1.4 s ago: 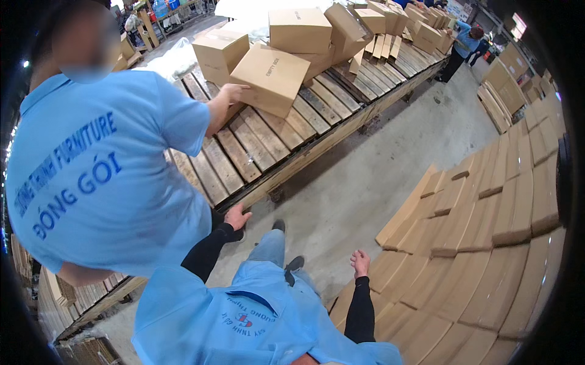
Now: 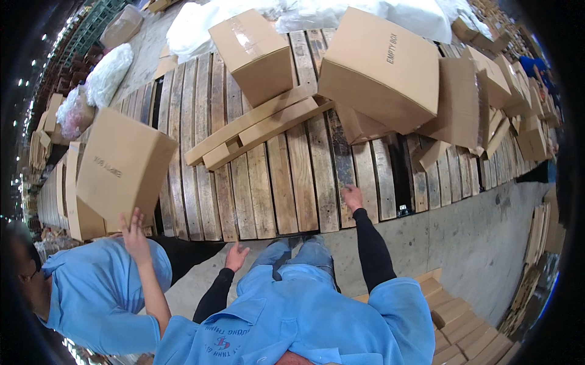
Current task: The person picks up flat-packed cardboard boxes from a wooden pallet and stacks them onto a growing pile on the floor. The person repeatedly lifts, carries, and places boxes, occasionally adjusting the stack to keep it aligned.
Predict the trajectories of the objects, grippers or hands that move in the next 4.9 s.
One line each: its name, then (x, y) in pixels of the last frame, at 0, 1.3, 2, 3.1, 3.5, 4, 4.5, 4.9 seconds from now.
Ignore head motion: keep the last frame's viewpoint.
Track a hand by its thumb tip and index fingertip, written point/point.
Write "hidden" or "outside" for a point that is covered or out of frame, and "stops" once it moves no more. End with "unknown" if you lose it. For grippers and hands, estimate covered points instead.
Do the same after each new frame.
long narrow cardboard sleeve: (251, 125) (283, 154) (288, 169) (284, 165) (315, 200) (361, 227) (410, 210) (417, 192)
long narrow cardboard sleeve: (267, 130) hidden (321, 165) (290, 171) (306, 206) (355, 220) (410, 206) (419, 193)
long narrow cardboard sleeve: (433, 153) (433, 153) (433, 153) (424, 163) (426, 146) (426, 171) (407, 157) (407, 157)
left hand: (248, 250)/(240, 243) (256, 182)/(250, 182) (280, 212)/(272, 207) (290, 215)/(282, 199) (305, 255)/(301, 240) (369, 258)/(362, 248) (414, 249)/(413, 239) (426, 231)/(423, 224)
right hand: (341, 188)/(346, 185) (289, 178)/(292, 184) (321, 211)/(326, 204) (414, 166)/(433, 173) (426, 179)/(427, 171) (456, 215)/(438, 213) (448, 215)/(438, 215) (448, 209)/(445, 220)

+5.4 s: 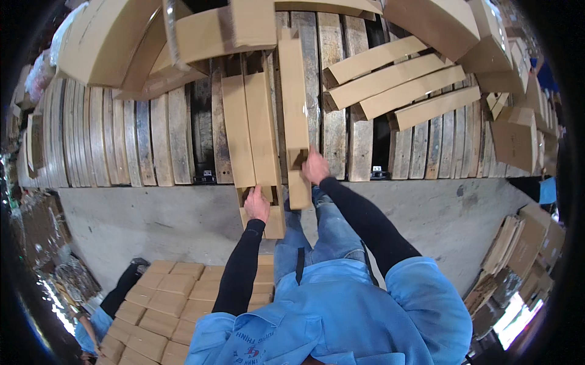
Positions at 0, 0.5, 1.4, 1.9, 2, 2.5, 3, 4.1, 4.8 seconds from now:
long narrow cardboard sleeve: (239, 146) (263, 154) (245, 183) (245, 173) (244, 169) (246, 175) (246, 184) (290, 204) (290, 204)
long narrow cardboard sleeve: (263, 144) (286, 146) (257, 162) (261, 154) (259, 149) (258, 159) (257, 166) (300, 177) (300, 177)
long narrow cardboard sleeve: (295, 119) (313, 136) (268, 141) (274, 132) (273, 128) (269, 139) (272, 159) (299, 151) (299, 151)
large cardboard box with loose flaps: (224, 23) (224, 23) (224, 23) outside outside (338, 21) (487, 88) (474, 186) (479, 184)
left hand: (261, 196)/(259, 187) (310, 193)/(295, 187) (317, 178)/(288, 188) (317, 173)/(289, 182) (318, 170)/(289, 180) (312, 172)/(284, 181) (301, 187)/(281, 186) (453, 178)/(457, 169) (472, 186)/(476, 181)
right hand: (304, 163)/(311, 149) (334, 185)/(333, 167) (239, 52)/outside (308, 27)/(301, 25) (332, 32)/(324, 29) (410, 68)/(403, 64) (526, 186)/(532, 179) (462, 232)/(468, 222) (487, 182)/(496, 171)

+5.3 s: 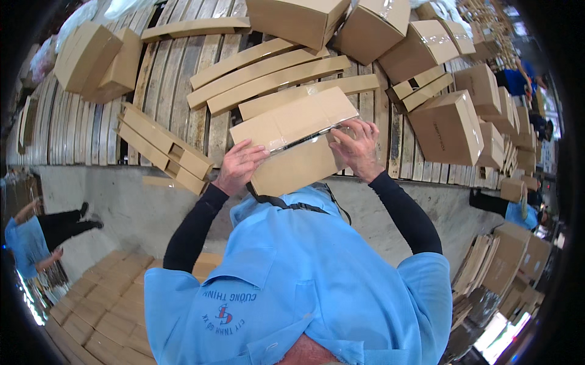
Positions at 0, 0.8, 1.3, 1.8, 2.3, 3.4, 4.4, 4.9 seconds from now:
large cardboard box with loose flaps: (294, 141) (295, 137) (297, 138) (296, 140) (289, 134) (282, 126) (286, 125) (215, 31)
left hand: (261, 161)/(259, 163) (258, 178)/(257, 181) (265, 192)/(259, 196) (258, 151)/(242, 151) (240, 148)/(249, 143) (286, 127)/(259, 121) (248, 138)/(259, 136) (141, 109)/(139, 102)
right hand: (335, 147)/(334, 130) (337, 133)/(335, 125) (338, 132)/(335, 123) (340, 131)/(338, 121) (338, 109)/(333, 108) (332, 101)/(335, 87) (338, 111)/(331, 107) (241, 19)/outside

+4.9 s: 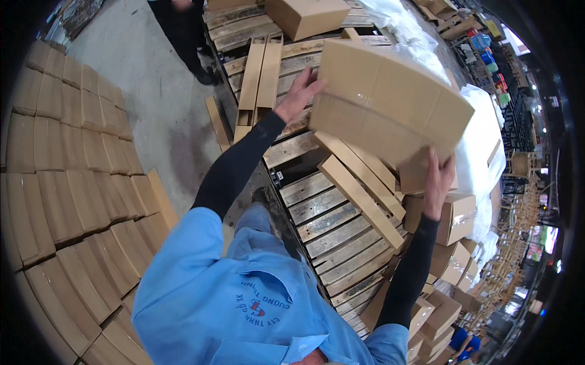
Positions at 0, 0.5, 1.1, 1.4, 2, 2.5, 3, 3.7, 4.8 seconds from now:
long narrow cardboard sleeve: (218, 125) (218, 125) (218, 125) (223, 139) (197, 133) (206, 91) (223, 76) (209, 71) (223, 63)
long narrow cardboard sleeve: (250, 84) (250, 84) (250, 84) (250, 84) (250, 84) (250, 84) (250, 84) (250, 84) (252, 66)
large cardboard box with loose flaps: (388, 105) (360, 53) stops
long narrow cardboard sleeve: (364, 201) (364, 201) (364, 201) (364, 201) (364, 201) (364, 201) (364, 201) (344, 213) (359, 174)
left hand: (322, 79)/(320, 69) (218, 172)/(207, 174) (213, 227)/(203, 222) (195, 219)/(189, 213) (193, 202)/(187, 197) (210, 120)/(199, 113) (228, 102)/(221, 92) (215, 96)/(211, 90) (243, 105)/(230, 87)
right hand: (431, 151)/(441, 142) (300, 232)/(310, 224) (237, 208)/(248, 197) (228, 187)/(242, 173) (209, 184)/(215, 173) (194, 163)/(214, 145) (250, 133)/(269, 121) (305, 185)/(321, 175) (341, 147)/(334, 158)

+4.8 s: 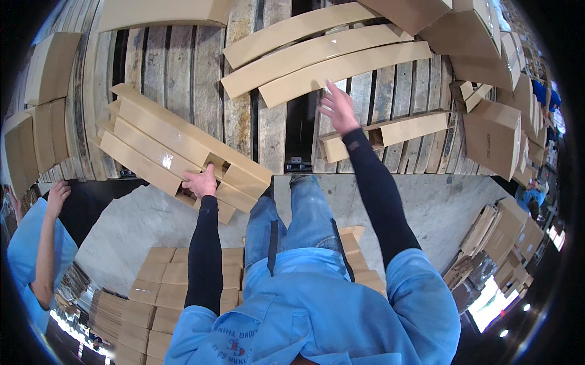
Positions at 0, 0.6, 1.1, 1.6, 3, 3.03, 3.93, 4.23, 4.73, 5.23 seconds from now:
long narrow cardboard sleeve: (151, 172) (153, 170) (152, 169) (151, 170) (164, 179) (169, 194) (179, 302) hidden hidden hidden
long narrow cardboard sleeve: (167, 158) (168, 158) (168, 156) (170, 159) (176, 170) (178, 185) (178, 320) hidden hidden hidden
long narrow cardboard sleeve: (186, 140) (186, 139) (184, 139) (187, 140) (196, 161) (195, 168) (178, 320) (175, 358) (148, 323) (108, 309)
long narrow cardboard sleeve: (391, 134) (391, 134) (391, 134) (391, 134) (427, 153) (424, 158) hidden hidden hidden hidden
long narrow cardboard sleeve: (346, 68) (381, 125) (393, 126) (393, 126) (407, 134) (407, 137) hidden hidden hidden hidden
long narrow cardboard sleeve: (311, 53) (311, 53) (308, 49) (369, 108) (391, 111) (388, 111) (321, 164) (59, 306) (108, 296) (89, 289)
left hand: (211, 166)/(185, 174) (211, 167)/(187, 174) (208, 166)/(181, 173) (207, 166)/(183, 174) (213, 200)/(199, 192) (214, 206)/(200, 197) (222, 309)/(205, 303) (200, 339)/(189, 330) (162, 312)/(158, 303) (119, 301)/(115, 295)
right hand: (328, 85)/(330, 91) (353, 112)/(363, 118) (285, 52)/(288, 54) (341, 96)/(346, 101) (370, 122)/(392, 142) (373, 121)/(391, 139) (293, 245)/(307, 197) (153, 299)/(136, 281) (132, 289)/(131, 283) (102, 281)/(104, 277)

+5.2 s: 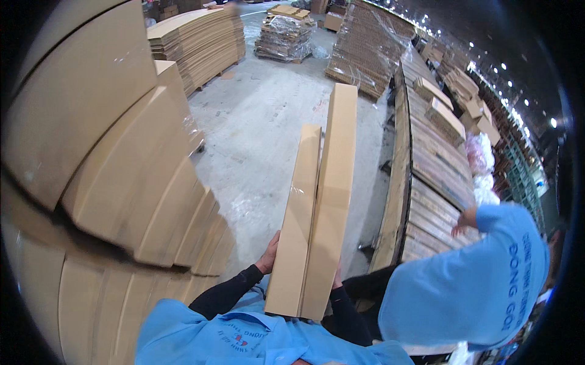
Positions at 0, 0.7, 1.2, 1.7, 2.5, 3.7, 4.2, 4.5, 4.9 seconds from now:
long narrow cardboard sleeve: hidden (275, 109) (266, 69) (254, 52) (269, 31) stops
long narrow cardboard sleeve: hidden (279, 98) (273, 69) (262, 50) (274, 29) (277, 24) (277, 26) hidden hidden
long narrow cardboard sleeve: (298, 214) (289, 108) (283, 69) (272, 48) (282, 28) (281, 22) hidden hidden hidden
long narrow cardboard sleeve: hidden hidden hidden hidden (321, 18) (311, 9) (288, 9) stops
long narrow cardboard sleeve: hidden hidden hidden hidden (323, 24) (309, 15) (286, 15) stops
long narrow cardboard sleeve: (335, 196) (314, 101) (305, 67) (325, 57) (319, 32) (305, 18) (283, 18) stops
left hand: (285, 239)/(292, 233) (280, 122)/(282, 122) (277, 80)/(275, 82) (275, 56)/(267, 59) (285, 31)/(278, 33) (283, 24)/(279, 27) stops
right hand: (329, 253)/(323, 245) (314, 136)/(306, 139) (308, 84)/(312, 84) (323, 69)/(331, 68) (318, 41)/(324, 41) (316, 22)/(317, 18) (295, 20)/(293, 16) stops

